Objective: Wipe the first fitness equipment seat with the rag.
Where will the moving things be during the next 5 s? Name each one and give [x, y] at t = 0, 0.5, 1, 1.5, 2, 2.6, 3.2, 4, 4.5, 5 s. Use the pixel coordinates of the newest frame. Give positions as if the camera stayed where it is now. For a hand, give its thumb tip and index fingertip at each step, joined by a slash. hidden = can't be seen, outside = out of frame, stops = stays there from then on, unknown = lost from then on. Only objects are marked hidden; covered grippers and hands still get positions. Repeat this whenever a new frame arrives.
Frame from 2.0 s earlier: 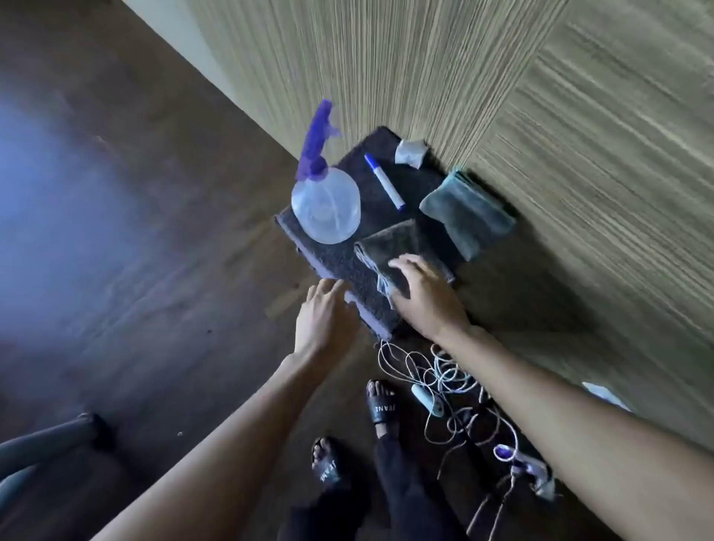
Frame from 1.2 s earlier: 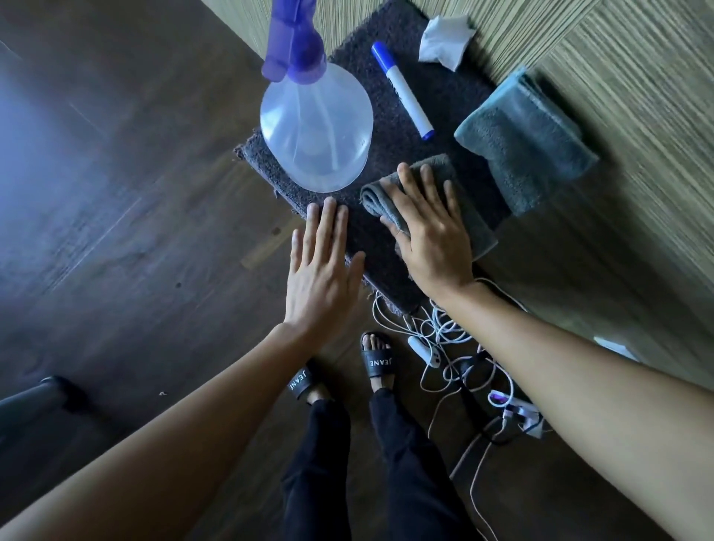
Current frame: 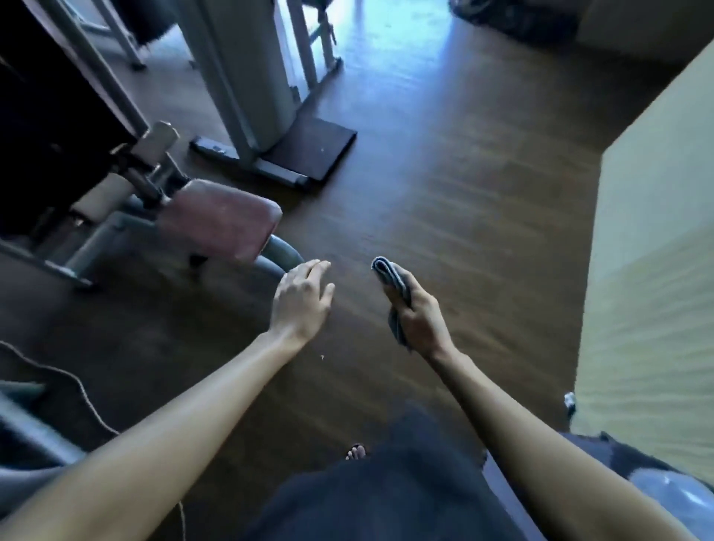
folded gray rag: [394, 297] [259, 186] [242, 191] [245, 203] [240, 198] [231, 199] [196, 186] [174, 216] [193, 223] [205, 227]
left hand: [330, 284]/[326, 263] [231, 227]/[223, 224] [235, 228]/[224, 222] [226, 233]/[212, 231] [225, 233]/[210, 231] [203, 224]/[189, 223] [205, 225]/[190, 225] [177, 211]/[160, 219] [200, 217]/[182, 222] [212, 221]/[193, 223]
right hand: [386, 286]/[385, 265] [259, 190]/[243, 180] [249, 196]/[234, 189] [237, 216]/[229, 209] [230, 208]/[224, 199] [227, 212]/[216, 207] [184, 195]/[177, 189] [218, 195]/[212, 190] [220, 200]/[212, 192] [228, 204]/[220, 198]

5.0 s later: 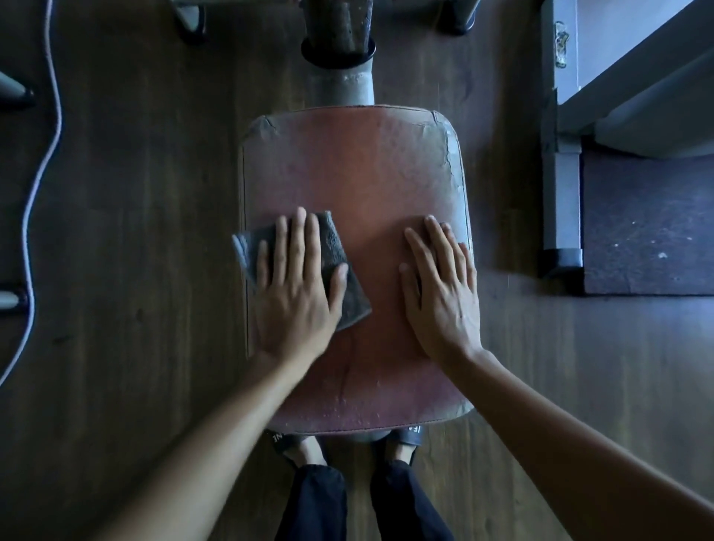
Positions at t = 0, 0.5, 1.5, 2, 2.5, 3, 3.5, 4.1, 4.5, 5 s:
folded gray rag: [301, 273] [309, 325] [305, 378] [322, 397] [339, 350] [271, 209] [270, 179] [266, 217] [267, 239] [266, 289]
left hand: [337, 264]/[304, 221] [346, 320]/[329, 273] [343, 361]/[295, 332] [362, 384]/[327, 347] [382, 345]/[365, 300] [302, 189]/[264, 155] [289, 170]/[251, 135] [260, 202]/[250, 165] [250, 223]/[242, 181] [251, 282]/[235, 226]
right hand: [412, 263]/[418, 229] [410, 286]/[415, 252] [412, 284]/[418, 251] [413, 283]/[417, 250] [426, 287]/[417, 250] [354, 224]/[353, 186] [341, 217]/[349, 183] [308, 255]/[318, 216] [308, 253]/[318, 219] [307, 300]/[308, 269]

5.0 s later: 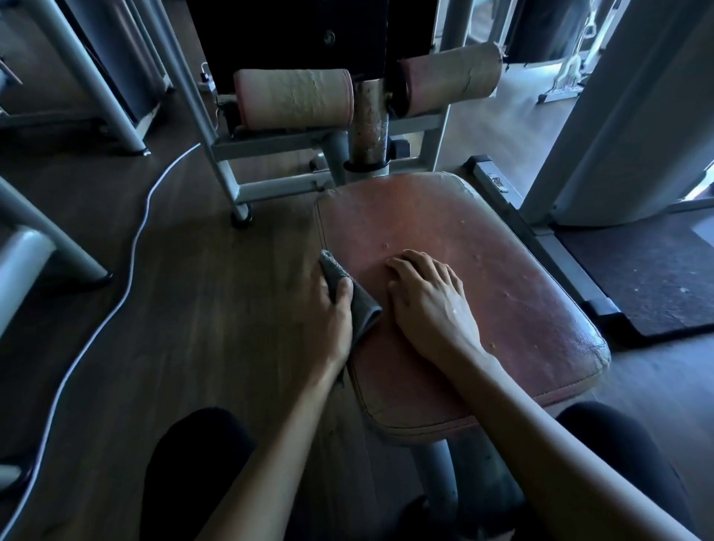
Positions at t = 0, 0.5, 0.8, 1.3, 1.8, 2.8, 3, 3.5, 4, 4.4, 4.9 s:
folded gray rag: [349, 301] [377, 390] [358, 337] [366, 351] [383, 386] [450, 335] [451, 339] [547, 355] [462, 399] [434, 416] [469, 399]
left hand: [343, 274]/[316, 255] [372, 349]/[328, 324] [345, 307]/[316, 289] [355, 324]/[322, 298] [367, 358]/[327, 323] [487, 297]/[479, 279] [376, 277]/[390, 260] [425, 299]/[429, 272] [426, 300]/[435, 274] [438, 303]/[437, 273] [437, 303]/[439, 275]
right hand: [395, 282]/[389, 261] [396, 281]/[391, 259] [397, 282]/[390, 259] [396, 282]/[390, 260] [425, 324]/[424, 304] [506, 293]/[494, 284] [405, 301]/[411, 272] [504, 319]/[543, 290] [454, 386]/[534, 397] [424, 400]/[513, 425] [472, 385]/[540, 416]

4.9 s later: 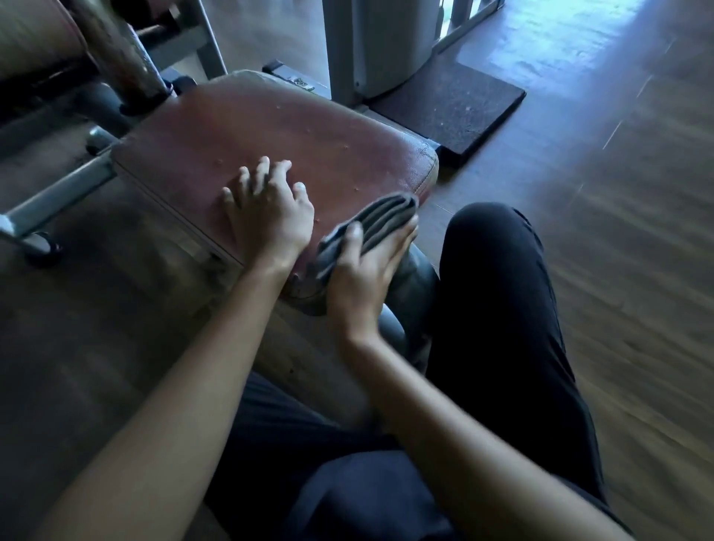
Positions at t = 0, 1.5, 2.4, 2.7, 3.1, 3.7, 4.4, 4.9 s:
folded gray rag: [363, 240] [397, 140] [340, 116] [320, 113] [289, 95] [290, 94] [397, 130] [330, 133]
left hand: [296, 184]/[284, 160] [357, 111]/[322, 113] [345, 117]/[308, 118] [343, 122]/[309, 121] [345, 120]/[308, 118] [343, 125]/[314, 121] [306, 153]/[289, 149] [264, 195]/[234, 192]
right hand: [357, 225]/[413, 219] [387, 117]/[372, 112] [328, 95]/[309, 98] [307, 93]/[292, 104] [276, 82]/[275, 93] [272, 82]/[273, 92] [382, 135]/[362, 114] [315, 164]/[270, 142]

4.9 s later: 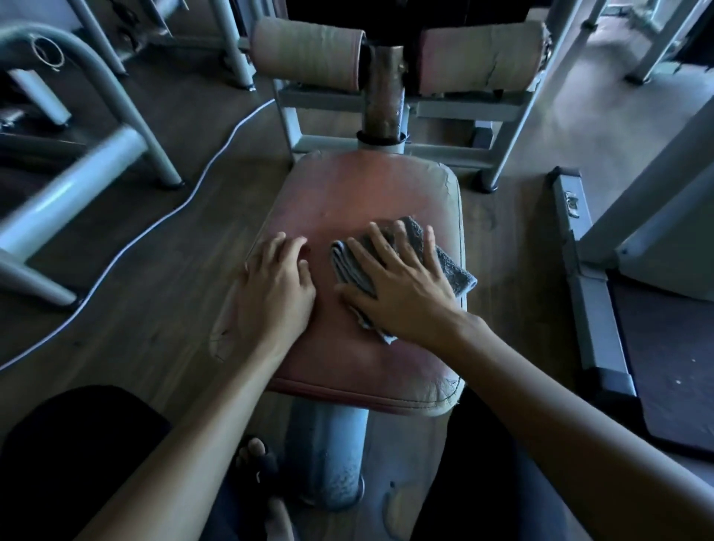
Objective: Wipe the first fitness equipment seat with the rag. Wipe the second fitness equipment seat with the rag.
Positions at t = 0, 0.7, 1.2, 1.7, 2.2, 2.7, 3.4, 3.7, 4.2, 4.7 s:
folded gray rag: [399, 274] [393, 265] [314, 177] hidden hidden hidden hidden outside outside outside
left hand: [299, 264]/[299, 242] [300, 267]/[298, 240] [147, 225]/[182, 210] unknown
right hand: [341, 283]/[353, 236] [353, 266]/[352, 237] [307, 158]/[293, 132] unknown

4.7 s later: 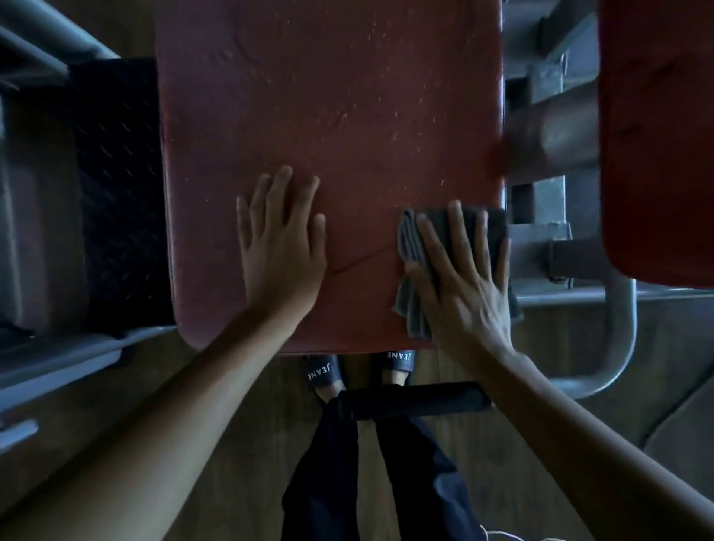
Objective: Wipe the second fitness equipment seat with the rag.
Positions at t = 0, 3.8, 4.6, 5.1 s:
folded gray rag: [452, 271] outside [277, 55] [242, 109]
left hand: [313, 214]/[305, 179] outside unknown
right hand: [416, 260]/[428, 212] [438, 16]/outside unknown

